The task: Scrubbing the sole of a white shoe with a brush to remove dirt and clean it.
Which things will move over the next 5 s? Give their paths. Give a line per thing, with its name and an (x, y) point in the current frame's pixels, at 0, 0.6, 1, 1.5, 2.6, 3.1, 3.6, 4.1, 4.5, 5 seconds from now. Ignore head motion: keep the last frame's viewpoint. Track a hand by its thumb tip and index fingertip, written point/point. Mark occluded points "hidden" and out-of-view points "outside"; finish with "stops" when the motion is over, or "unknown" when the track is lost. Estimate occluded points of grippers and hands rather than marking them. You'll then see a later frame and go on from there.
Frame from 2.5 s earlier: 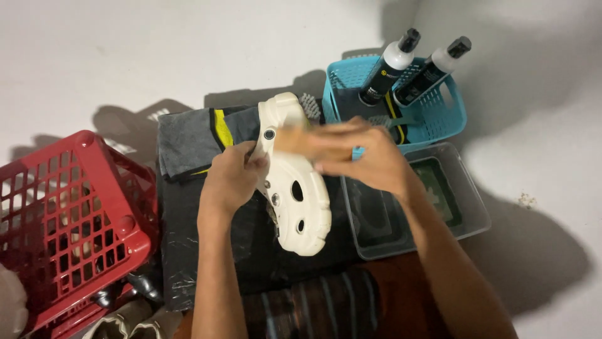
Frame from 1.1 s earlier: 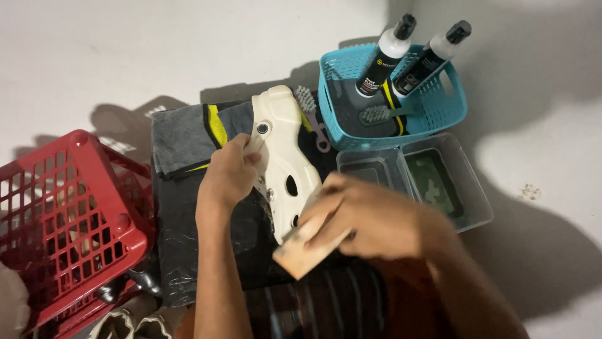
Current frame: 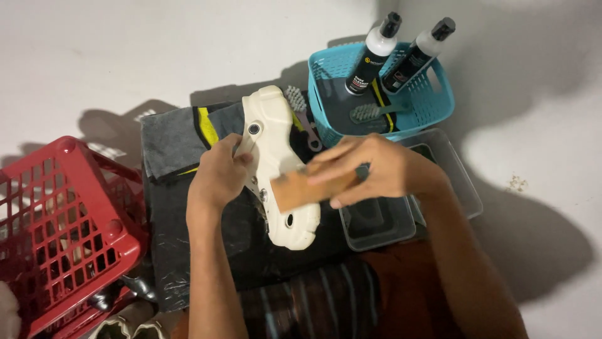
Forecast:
white clog shoe: (278, 165) (284, 176) (283, 168) (281, 166) (286, 169) (284, 166) (282, 168) (283, 168) (284, 177) (280, 178)
wooden scrub brush: (313, 186) (299, 157) (300, 141) (303, 138) (366, 136) (424, 168) (422, 168) (446, 153) (325, 119) (294, 99)
left hand: (248, 152)/(242, 142) (255, 151)/(250, 144) (251, 153)/(246, 145) (252, 152)/(246, 142) (258, 158)/(252, 137) (248, 154)/(248, 135) (249, 149)/(244, 130) (253, 144)/(247, 155) (257, 139)/(253, 139) (258, 137)/(259, 143)
right hand: (331, 211)/(305, 183) (309, 181)/(299, 131) (309, 166)/(302, 121) (313, 170)/(306, 122) (360, 165)/(370, 120) (417, 178)/(436, 168) (413, 180)/(437, 167) (437, 163)/(464, 149) (315, 137)/(324, 106) (289, 110)/(290, 83)

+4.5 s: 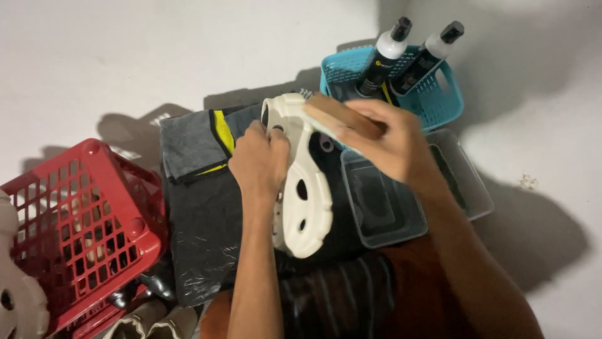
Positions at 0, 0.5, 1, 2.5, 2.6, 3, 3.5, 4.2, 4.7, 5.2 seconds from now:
wooden scrub brush: (342, 118) (312, 99) (322, 107) (313, 115) (310, 118) (302, 117) (307, 107) (305, 109) (309, 116) (312, 97)
left hand: (275, 137)/(270, 138) (277, 136)/(277, 142) (272, 141)/(272, 147) (270, 138)/(278, 144) (270, 138)/(276, 143) (276, 145)/(283, 150) (278, 148)/(288, 159) (281, 147)/(287, 163) (278, 145)/(286, 161) (280, 144)/(289, 158)
right hand: (333, 135)/(341, 105) (307, 110)/(309, 84) (318, 128)/(318, 94) (312, 136)/(311, 100) (313, 139)/(309, 102) (306, 135)/(300, 103) (310, 121)/(302, 98) (303, 126)/(305, 103) (315, 128)/(303, 105) (316, 112)/(319, 86)

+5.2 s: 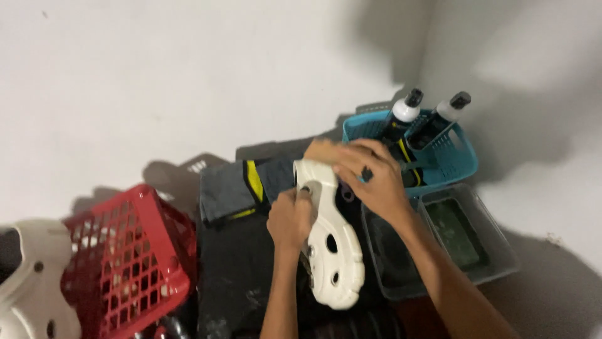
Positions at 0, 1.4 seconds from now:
wooden scrub brush: (334, 156) (322, 174)
right hand: (337, 169)/(340, 148) (323, 188)/(327, 172)

